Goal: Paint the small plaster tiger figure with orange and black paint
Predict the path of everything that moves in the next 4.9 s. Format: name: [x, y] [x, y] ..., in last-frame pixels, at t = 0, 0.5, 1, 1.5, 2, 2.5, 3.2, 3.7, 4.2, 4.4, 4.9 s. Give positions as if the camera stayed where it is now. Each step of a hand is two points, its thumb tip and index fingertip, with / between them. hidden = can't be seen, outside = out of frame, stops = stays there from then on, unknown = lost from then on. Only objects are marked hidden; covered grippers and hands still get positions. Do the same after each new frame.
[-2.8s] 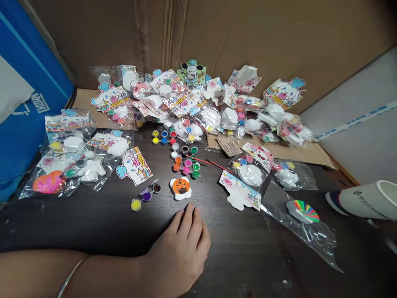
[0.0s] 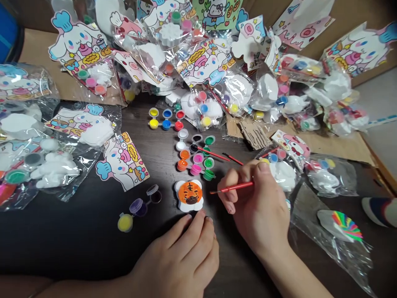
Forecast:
thin red paintbrush: [236, 187] [241, 187] [233, 178] [229, 179] [227, 179] [227, 181] [231, 181] [231, 185] [228, 189] [230, 190] [236, 195]
right hand: [260, 155]/[242, 189] [214, 181]/[223, 184] [217, 173]/[215, 179] [215, 175]/[213, 185] [214, 175]/[212, 184] [212, 177]/[210, 185] [215, 178]/[211, 186] [216, 180]/[212, 190] [215, 185]/[211, 195] [216, 185]/[213, 195] [219, 190]/[215, 201]

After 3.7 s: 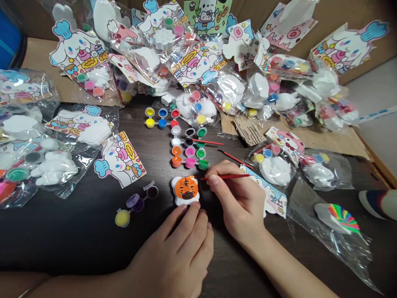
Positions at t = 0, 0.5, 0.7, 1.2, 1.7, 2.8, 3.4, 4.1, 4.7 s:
thin red paintbrush: [224, 177] [221, 181] [223, 182] [229, 186] [229, 175] [222, 188] [224, 183] stops
right hand: [210, 174]/[206, 183] [209, 178]/[205, 187] [210, 178]/[207, 187] [213, 182]/[208, 192] [215, 172]/[216, 176] [211, 182]/[207, 191] [212, 180]/[207, 183] [211, 181]/[207, 188] [213, 179]/[209, 181]

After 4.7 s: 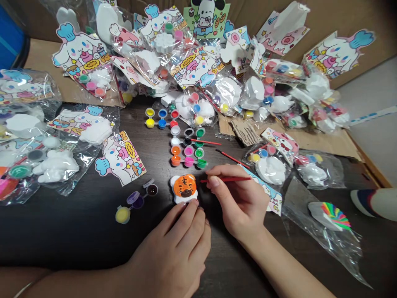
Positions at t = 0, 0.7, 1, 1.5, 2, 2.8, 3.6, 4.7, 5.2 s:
small plaster tiger figure: [184, 188] [184, 188] [184, 188] [184, 188] [184, 188] [184, 188] [188, 191] [197, 195] [198, 194]
thin red paintbrush: [225, 180] [222, 180] [222, 179] [225, 181] [225, 178] [212, 157] [239, 162] [238, 181] [243, 185]
right hand: [211, 177]/[207, 179] [210, 179]/[204, 181] [210, 178]/[204, 180] [212, 178]/[204, 184] [210, 176]/[203, 178] [204, 156]/[205, 160] [226, 158]/[224, 162] [227, 180]/[226, 184] [230, 183]/[229, 188]

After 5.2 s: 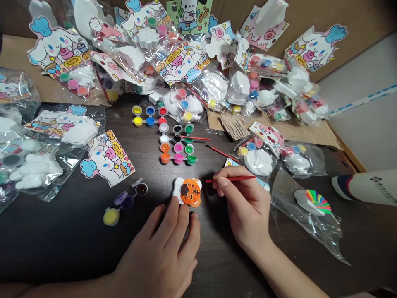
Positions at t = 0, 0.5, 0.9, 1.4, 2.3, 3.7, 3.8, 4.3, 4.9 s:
small plaster tiger figure: [188, 191] [188, 192] [188, 191] [184, 190] [184, 194] [184, 196] [184, 204] [182, 203] [185, 200]
thin red paintbrush: [230, 179] [228, 181] [231, 187] [239, 179] [221, 182] [227, 176] [220, 172] [179, 144] [217, 178]
left hand: [199, 248]/[196, 217] [200, 250]/[196, 219] [198, 249]/[196, 218] [193, 243]/[205, 229] [169, 199]/[177, 170] [172, 202]/[183, 179] [169, 204]/[181, 179] [167, 205]/[177, 179] [174, 202]/[180, 179]
right hand: [218, 178]/[216, 183] [220, 179]/[216, 186] [221, 182]/[217, 190] [228, 178]/[227, 178] [212, 179]/[207, 181] [219, 170]/[213, 178] [213, 163]/[210, 168] [163, 140]/[168, 152] [214, 171]/[208, 183]

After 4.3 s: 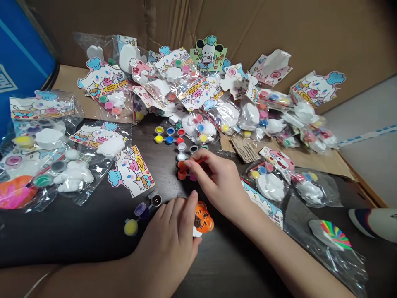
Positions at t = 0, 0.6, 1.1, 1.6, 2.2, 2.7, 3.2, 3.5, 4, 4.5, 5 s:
thin red paintbrush: [202, 164] [236, 198] [234, 198] [234, 199] [236, 200] [235, 199] [224, 194] [223, 193] [224, 193] [227, 193] [231, 195]
left hand: [186, 220]/[198, 195] [193, 217]/[199, 195] [193, 217]/[198, 195] [193, 217]/[199, 196] [197, 218]/[199, 196] [194, 218]/[199, 196] [188, 219]/[198, 197] stops
right hand: [187, 159]/[191, 170] [234, 191]/[227, 202] [232, 188]/[226, 199] [231, 191]/[225, 201] [232, 192]/[226, 204] [232, 191]/[225, 203] [222, 185]/[215, 197] [220, 184]/[215, 197] [223, 184]/[216, 197] [223, 183]/[218, 198] [228, 185]/[222, 200]

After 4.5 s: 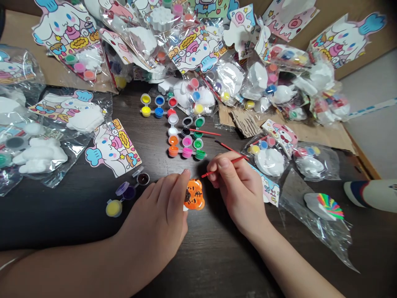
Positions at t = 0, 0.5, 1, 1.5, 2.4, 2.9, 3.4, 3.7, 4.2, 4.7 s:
small plaster tiger figure: [193, 195] [193, 195] [191, 195] [198, 205] [186, 189] [185, 187] [184, 183] stops
thin red paintbrush: [220, 168] [225, 169] [234, 176] [278, 185] [289, 178] [267, 177] [257, 173] [254, 174] [262, 170] [198, 139]
left hand: [173, 196]/[189, 173] [174, 197]/[191, 174] [185, 203]/[192, 175] [191, 225]/[202, 202] [186, 249]/[202, 225] [183, 239]/[196, 214] [184, 237]/[193, 211] [186, 240]/[194, 212] [184, 231]/[193, 210] [184, 232]/[192, 208]
right hand: [216, 157]/[209, 174] [222, 159]/[214, 176] [234, 161]/[226, 177] [282, 176]/[253, 181] [301, 167]/[270, 174] [255, 170]/[251, 169] [248, 171]/[256, 172] [243, 171]/[252, 172] [251, 167]/[253, 170] [192, 128]/[186, 143]

